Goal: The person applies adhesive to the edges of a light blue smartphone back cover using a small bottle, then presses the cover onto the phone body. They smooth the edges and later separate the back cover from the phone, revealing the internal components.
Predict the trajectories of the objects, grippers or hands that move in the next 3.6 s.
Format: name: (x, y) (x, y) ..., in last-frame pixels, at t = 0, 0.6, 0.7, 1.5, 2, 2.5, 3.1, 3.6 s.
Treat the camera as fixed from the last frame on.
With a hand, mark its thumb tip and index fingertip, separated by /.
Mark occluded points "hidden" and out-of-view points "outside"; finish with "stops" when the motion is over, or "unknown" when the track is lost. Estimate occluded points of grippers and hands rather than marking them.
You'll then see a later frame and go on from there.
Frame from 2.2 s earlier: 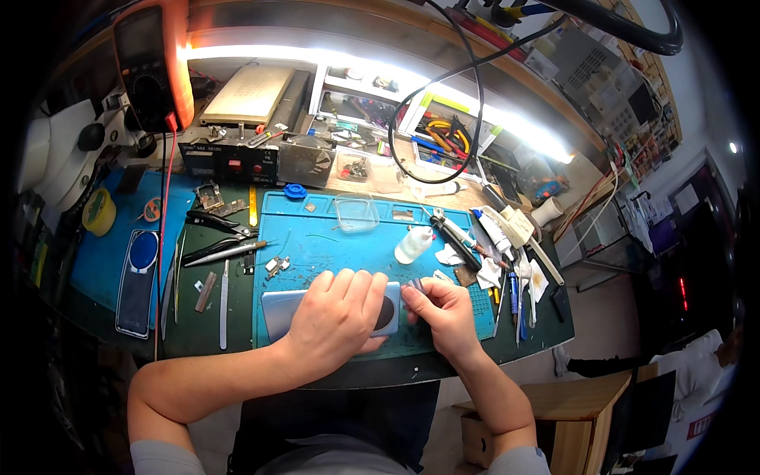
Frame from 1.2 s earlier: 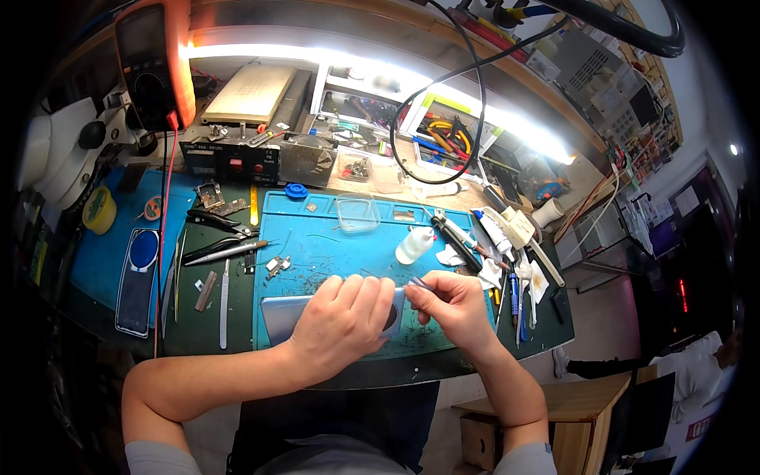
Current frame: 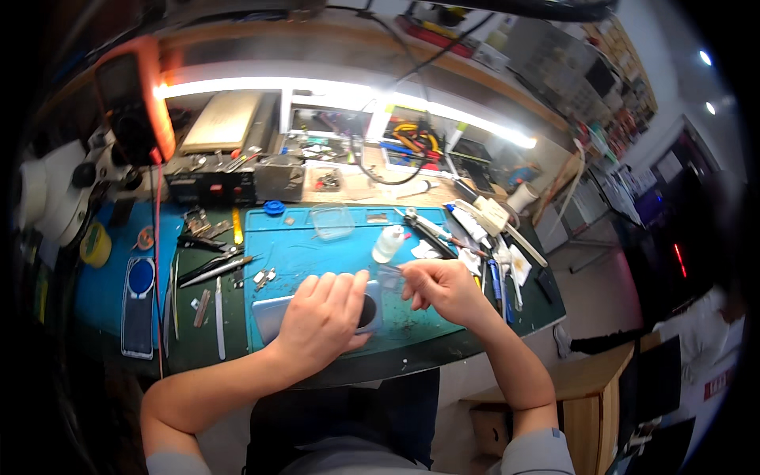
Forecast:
light blue smartphone: (317, 312) (331, 322) (331, 322) (332, 327) (333, 328) (330, 327) (332, 316) (329, 315)
small translucent squeeze bottle: (387, 243) (387, 243) (387, 243) (387, 243) (387, 243) (387, 243) (387, 243) (413, 243)
blue-handled brush: (496, 283) (496, 283) (496, 283) (421, 303) (411, 298) (436, 285) (489, 271) (506, 282)
left hand: (360, 334)/(363, 276) (364, 348)/(365, 285) (365, 349)/(364, 282) (336, 365)/(314, 298) (335, 368)/(314, 298) (334, 362)/(312, 297) (341, 356)/(336, 289) (335, 350)/(331, 285)
right hand: (408, 271)/(403, 278) (511, 279)/(518, 272) (505, 285)/(512, 277) (465, 322)/(456, 307) (461, 307)/(443, 291) (476, 308)/(464, 293) (470, 268)/(480, 241) (410, 260)/(414, 230)

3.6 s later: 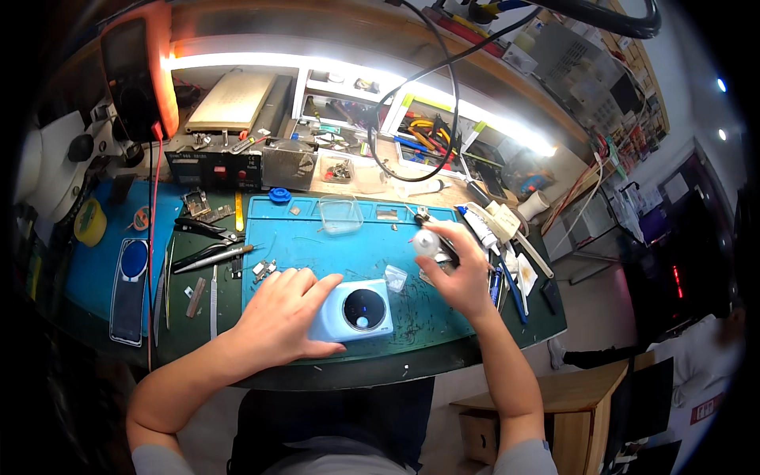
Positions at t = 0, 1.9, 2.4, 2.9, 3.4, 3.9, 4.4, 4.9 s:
light blue smartphone: (331, 312) (345, 318) (337, 313) (340, 306) (348, 302) (360, 302) (354, 305) (343, 303)
clear plastic pry card: (395, 278) (419, 293) (415, 301) (411, 295) stops
small translucent squeeze bottle: (426, 245) (395, 237) stops
left hand: (334, 349)/(336, 282) (338, 348)/(360, 283) (338, 339)/(361, 278) (335, 337)/(357, 273) (346, 326)/(366, 267) (361, 325)/(369, 268) (355, 326)/(369, 268) (344, 333)/(363, 272)
right hand: (420, 262)/(428, 231) (425, 286)/(419, 279) (427, 302)/(420, 287) (429, 382)/(430, 396) (354, 411)/(351, 423) (255, 426)/(237, 407) (329, 393)/(345, 436) (405, 375)/(388, 358)

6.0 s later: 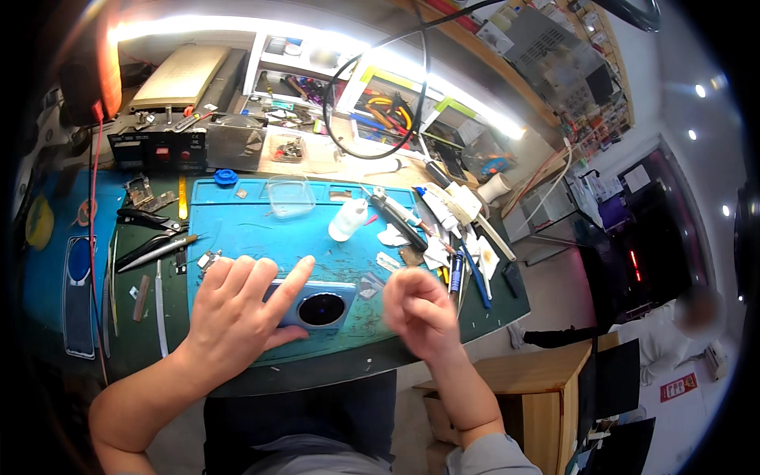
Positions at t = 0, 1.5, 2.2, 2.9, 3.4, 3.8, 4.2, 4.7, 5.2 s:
blue-handled brush: (477, 278) (477, 278) (477, 278) (477, 278) (473, 258) (487, 293) (421, 285) (434, 283) hidden
left hand: (293, 336)/(306, 265) (298, 339)/(312, 279) (300, 339)/(313, 282) (301, 338)/(313, 282) (301, 333)/(316, 273) stops
right hand: (415, 295)/(399, 285) (361, 293)/(365, 296) (360, 291)/(366, 292) (355, 291)/(360, 289) (476, 264)/(481, 257) (488, 314)/(487, 290) (448, 333)/(446, 303) (459, 325)/(455, 294) (430, 281)/(431, 255)

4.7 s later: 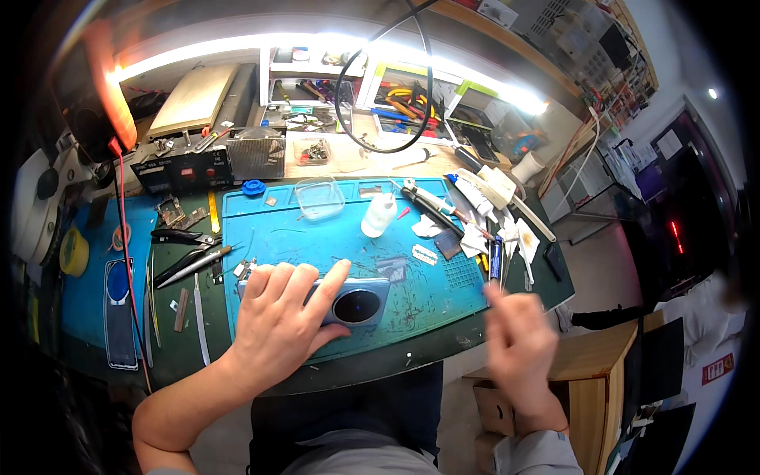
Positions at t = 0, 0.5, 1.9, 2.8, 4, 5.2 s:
light blue smartphone: (321, 299) (322, 302) (321, 305) (315, 292) (317, 293) (252, 253)
clear plastic pry card: (392, 270) (392, 270) (385, 276) (372, 252) (372, 252) (319, 293)
small translucent squeeze bottle: (379, 215) (379, 215) (379, 215) (411, 238) (406, 215) (381, 218)
blue-handled brush: (468, 273) hidden (510, 266) stops
left hand: (339, 334)/(346, 268) (338, 334)/(347, 268) (342, 335)/(351, 275) (341, 325)/(332, 259) (342, 325)/(337, 257) (239, 218)/(265, 196)
right hand: (497, 315)/(490, 283) (467, 271)/(466, 244) (388, 282)/(391, 275) (414, 255)/(404, 221) (400, 227)/(409, 195) (307, 309)/(292, 307)

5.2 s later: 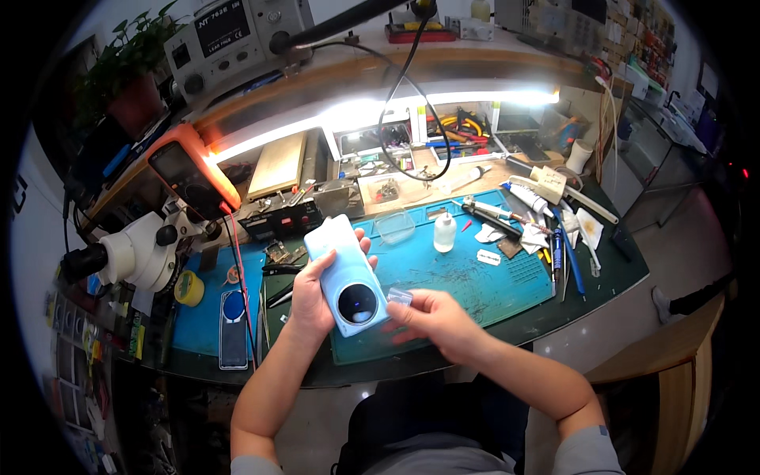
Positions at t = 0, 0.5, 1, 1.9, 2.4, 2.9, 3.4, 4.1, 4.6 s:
light blue smartphone: (346, 274) (342, 275) (343, 272) (359, 282) (367, 285) (348, 271) (354, 280) (336, 272) (344, 274)
clear plastic pry card: (399, 297) (395, 311) (399, 304) (399, 325) (401, 329) (399, 293) (399, 307) (400, 292) (443, 290)
left hand: (331, 248)/(351, 231) (336, 248)/(326, 213) (343, 253)/(319, 216) (370, 264)/(356, 222) (381, 267)/(371, 226) (349, 249)/(325, 213) (357, 258)/(339, 219) (327, 246)/(304, 219) (360, 253)/(359, 229)
right hand: (387, 308)/(379, 311) (388, 318)/(396, 323) (389, 307)/(397, 316) (391, 327)/(399, 331) (394, 332)/(400, 334) (390, 295)/(393, 307) (390, 309)/(396, 318) (395, 294)/(391, 299) (456, 280)/(462, 273)

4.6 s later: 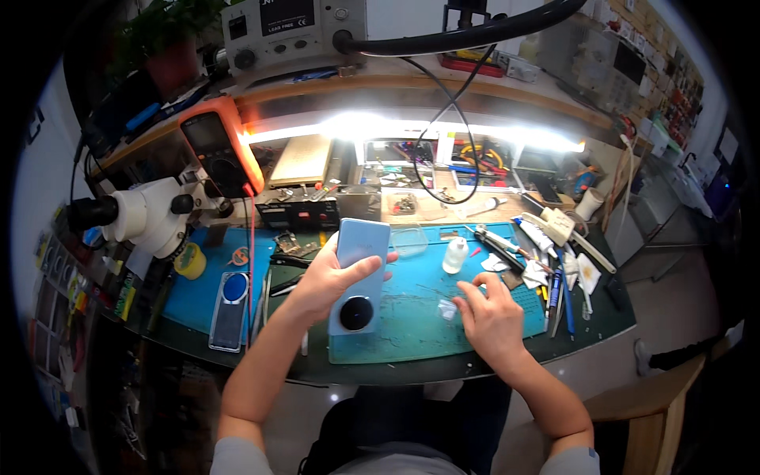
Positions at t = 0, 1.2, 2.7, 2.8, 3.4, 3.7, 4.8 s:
light blue smartphone: (359, 277) (389, 290) (403, 282) (402, 281) (383, 266) (371, 268) (375, 273)
clear plastic pry card: (448, 309) (448, 309) (448, 309) (448, 309) (448, 309) (448, 309) (394, 235)
double-edged razor blade: hidden (439, 278) (439, 265) (438, 265) (481, 271) (487, 276) (508, 293)
left hand: (380, 259)/(379, 236) (404, 317)/(406, 263) (415, 308)/(411, 251) (416, 308)/(409, 252) (406, 290)/(373, 232) (397, 263)/(357, 222) (401, 264)/(371, 236)
right hand: (460, 301)/(467, 295) (438, 284)/(443, 290) (432, 275)/(434, 268) (430, 276)/(432, 268) (472, 271)/(477, 267) (456, 299)/(472, 290) (399, 235)/(405, 228)

